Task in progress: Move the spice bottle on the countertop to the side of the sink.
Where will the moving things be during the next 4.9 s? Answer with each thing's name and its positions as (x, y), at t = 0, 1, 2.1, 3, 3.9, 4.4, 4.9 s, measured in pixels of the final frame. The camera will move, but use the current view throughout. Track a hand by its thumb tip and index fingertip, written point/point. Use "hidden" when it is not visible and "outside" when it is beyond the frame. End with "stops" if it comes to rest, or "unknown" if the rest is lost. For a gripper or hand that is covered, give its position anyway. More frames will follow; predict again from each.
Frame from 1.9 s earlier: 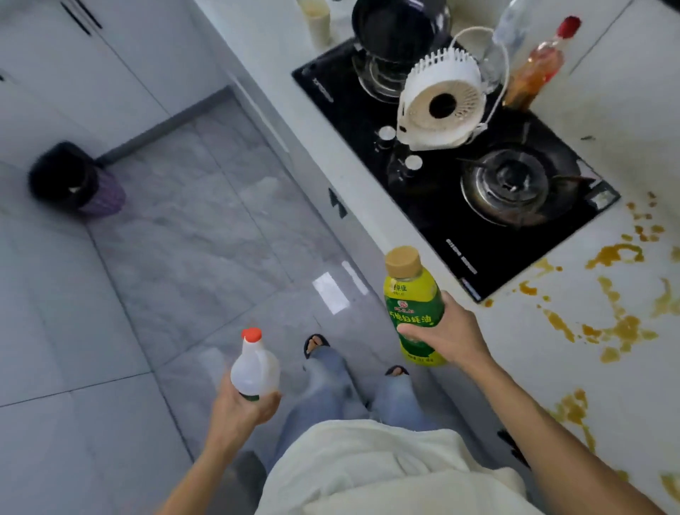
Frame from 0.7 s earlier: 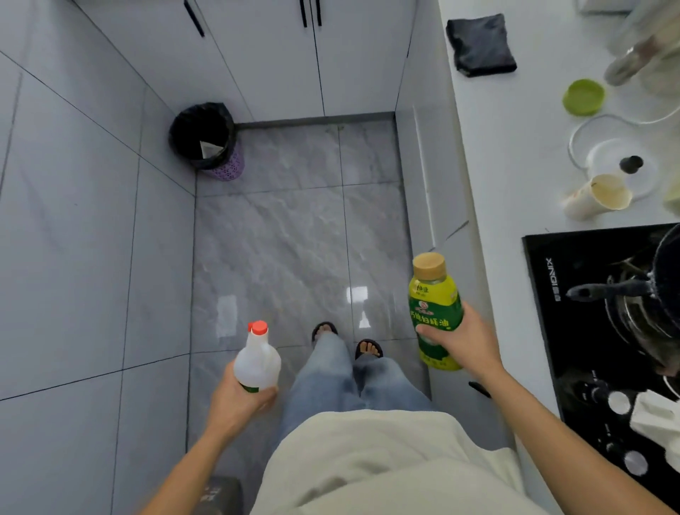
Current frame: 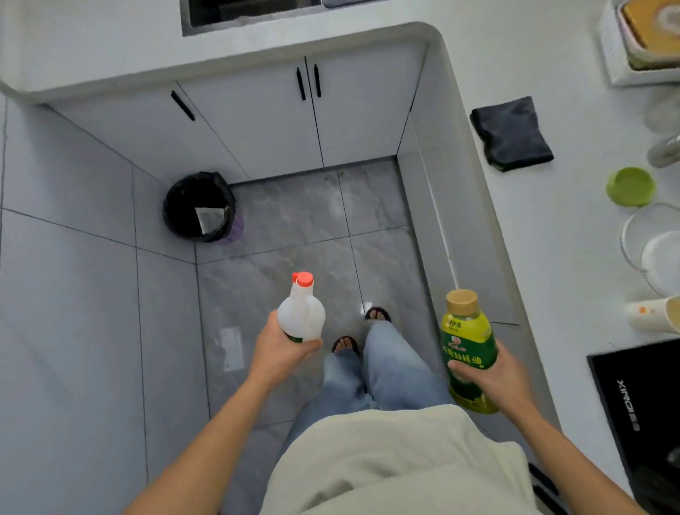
white plastic jug with red cap: (301, 312) (253, 136) outside outside outside outside hidden
yellow-green oyster sauce bottle: (469, 351) (415, 110) outside outside outside outside hidden
left hand: (319, 344)/(296, 311) (266, 172)/(255, 153) outside outside (387, 18)/(391, 19) (400, 64)/(391, 71) (424, 152)/(418, 159)
right hand: (449, 368)/(471, 347) (398, 124)/(420, 119) outside outside (454, 72)/(451, 76) (380, 167)/(376, 165) (302, 236)/(296, 233)

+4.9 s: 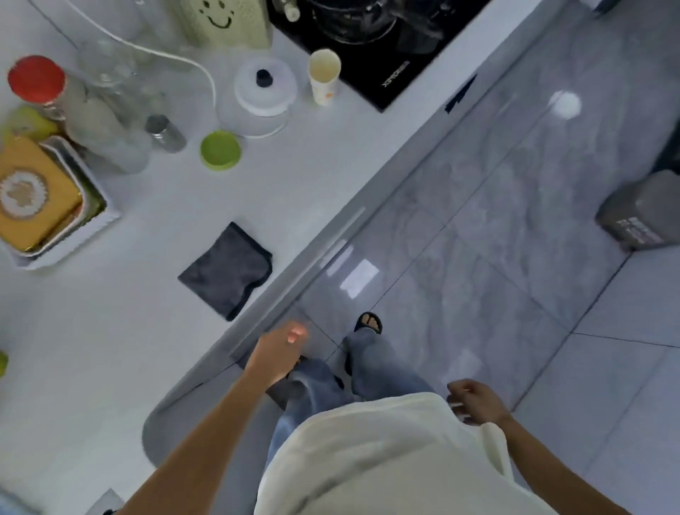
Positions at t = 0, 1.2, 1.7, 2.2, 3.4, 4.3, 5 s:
left hand: (300, 337)/(306, 339) (498, 145)/(501, 150) (487, 131)/(488, 135) (575, 51)/(562, 63) outside outside outside
right hand: (452, 390)/(451, 397) (550, 309)/(541, 312) (655, 166)/(646, 167) (677, 148)/(666, 153) outside outside outside

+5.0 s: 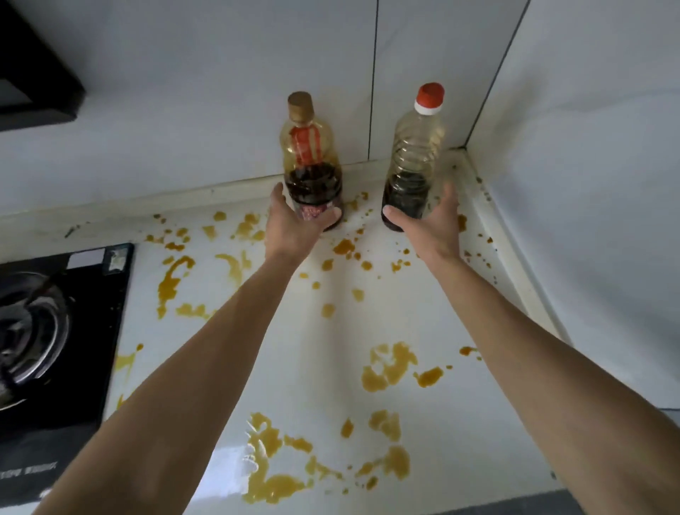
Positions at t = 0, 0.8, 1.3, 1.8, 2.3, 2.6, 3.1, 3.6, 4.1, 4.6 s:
dark sauce bottle with tan cap and red label: (311, 165) (303, 186) (277, 353) outside outside outside outside outside outside outside
clear ribbed dark sauce bottle with red cap: (414, 159) (425, 184) (437, 330) (461, 479) (362, 509) outside outside outside outside outside
left hand: (337, 210)/(281, 184) (336, 218)/(288, 193) (313, 412)/(256, 361) outside outside outside outside outside outside outside
right hand: (385, 207)/(441, 179) (385, 222)/(419, 195) (408, 416)/(434, 351) outside outside outside outside outside outside outside

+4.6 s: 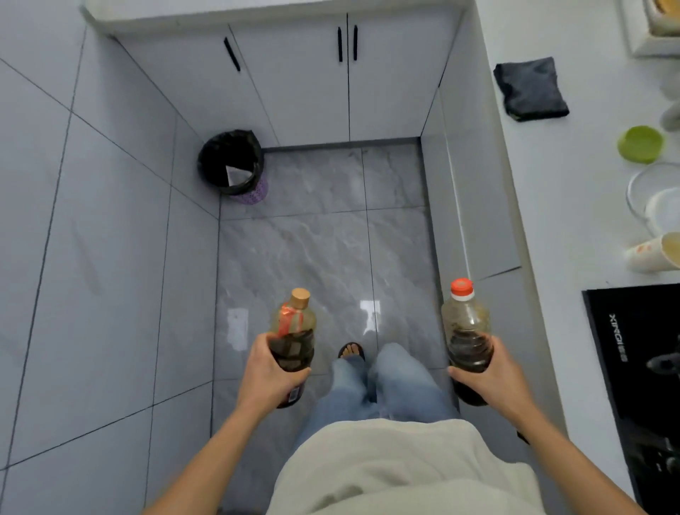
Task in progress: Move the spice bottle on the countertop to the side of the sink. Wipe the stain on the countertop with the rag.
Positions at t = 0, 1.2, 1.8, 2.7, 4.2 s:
dark sauce bottle with tan cap and red label: (292, 346) (288, 176) (364, 83) outside outside
clear ribbed dark sauce bottle with red cap: (467, 340) (450, 168) (472, 154) (561, 34) (538, 0)
left hand: (310, 374)/(283, 345) (304, 141)/(285, 126) (385, 25)/(378, 1) outside (506, 57)/(533, 50)
right hand: (448, 373)/(470, 344) (425, 105)/(449, 93) (456, 58)/(486, 51) outside (504, 59)/(540, 73)

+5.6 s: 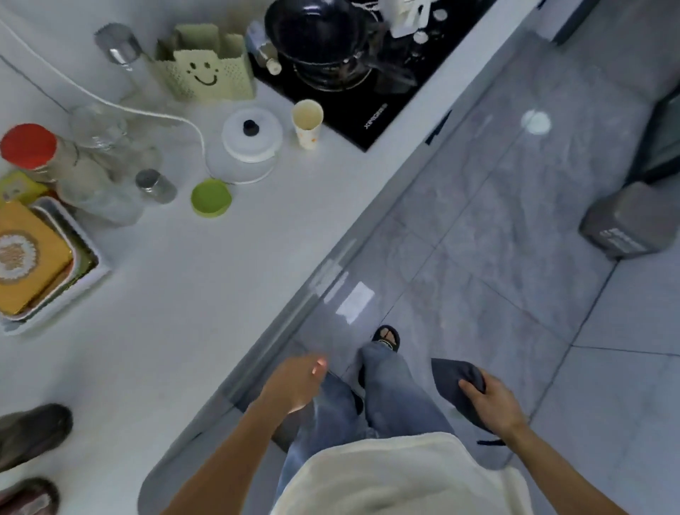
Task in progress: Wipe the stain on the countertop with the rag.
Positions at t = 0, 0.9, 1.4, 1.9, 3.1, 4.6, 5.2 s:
dark gray rag: (461, 389) (540, 268) (569, 290) (627, 186) outside outside outside
left hand: (318, 362)/(323, 371) (374, 271)/(378, 279) (500, 144)/(499, 152) (502, 131)/(493, 141) (586, 10)/(571, 24) outside outside
right hand: (464, 382)/(465, 376) (554, 265)/(550, 265) (583, 288)/(580, 294) (641, 178)/(636, 185) outside outside outside

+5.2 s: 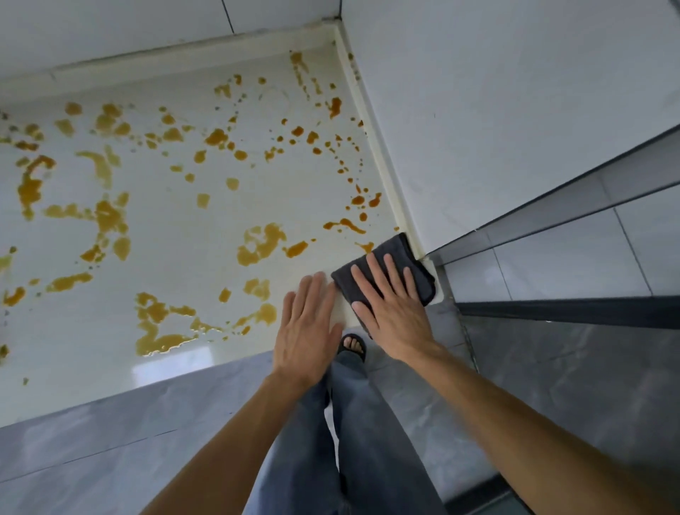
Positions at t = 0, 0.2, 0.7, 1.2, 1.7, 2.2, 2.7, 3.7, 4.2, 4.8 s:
dark gray rag: (384, 278) (369, 250) (359, 227) (355, 248) (335, 232) (285, 239) (227, 252) (147, 314) (272, 235) (333, 225)
left hand: (337, 322)/(328, 282) (337, 321)/(328, 283) (337, 319)/(327, 283) (332, 326)/(327, 291) (333, 327)/(327, 292) (345, 329)/(325, 294) (339, 332)/(323, 298) (308, 321)/(300, 305) (305, 321)/(288, 290) (295, 279)/(277, 251)
right hand: (358, 302)/(361, 267) (343, 260)/(352, 228) (332, 240)/(340, 209) (333, 271)/(333, 239) (317, 256)/(312, 225) (279, 275)/(261, 247) (225, 281)/(202, 259) (156, 353)/(124, 340) (262, 265)/(247, 236) (316, 247)/(310, 215)

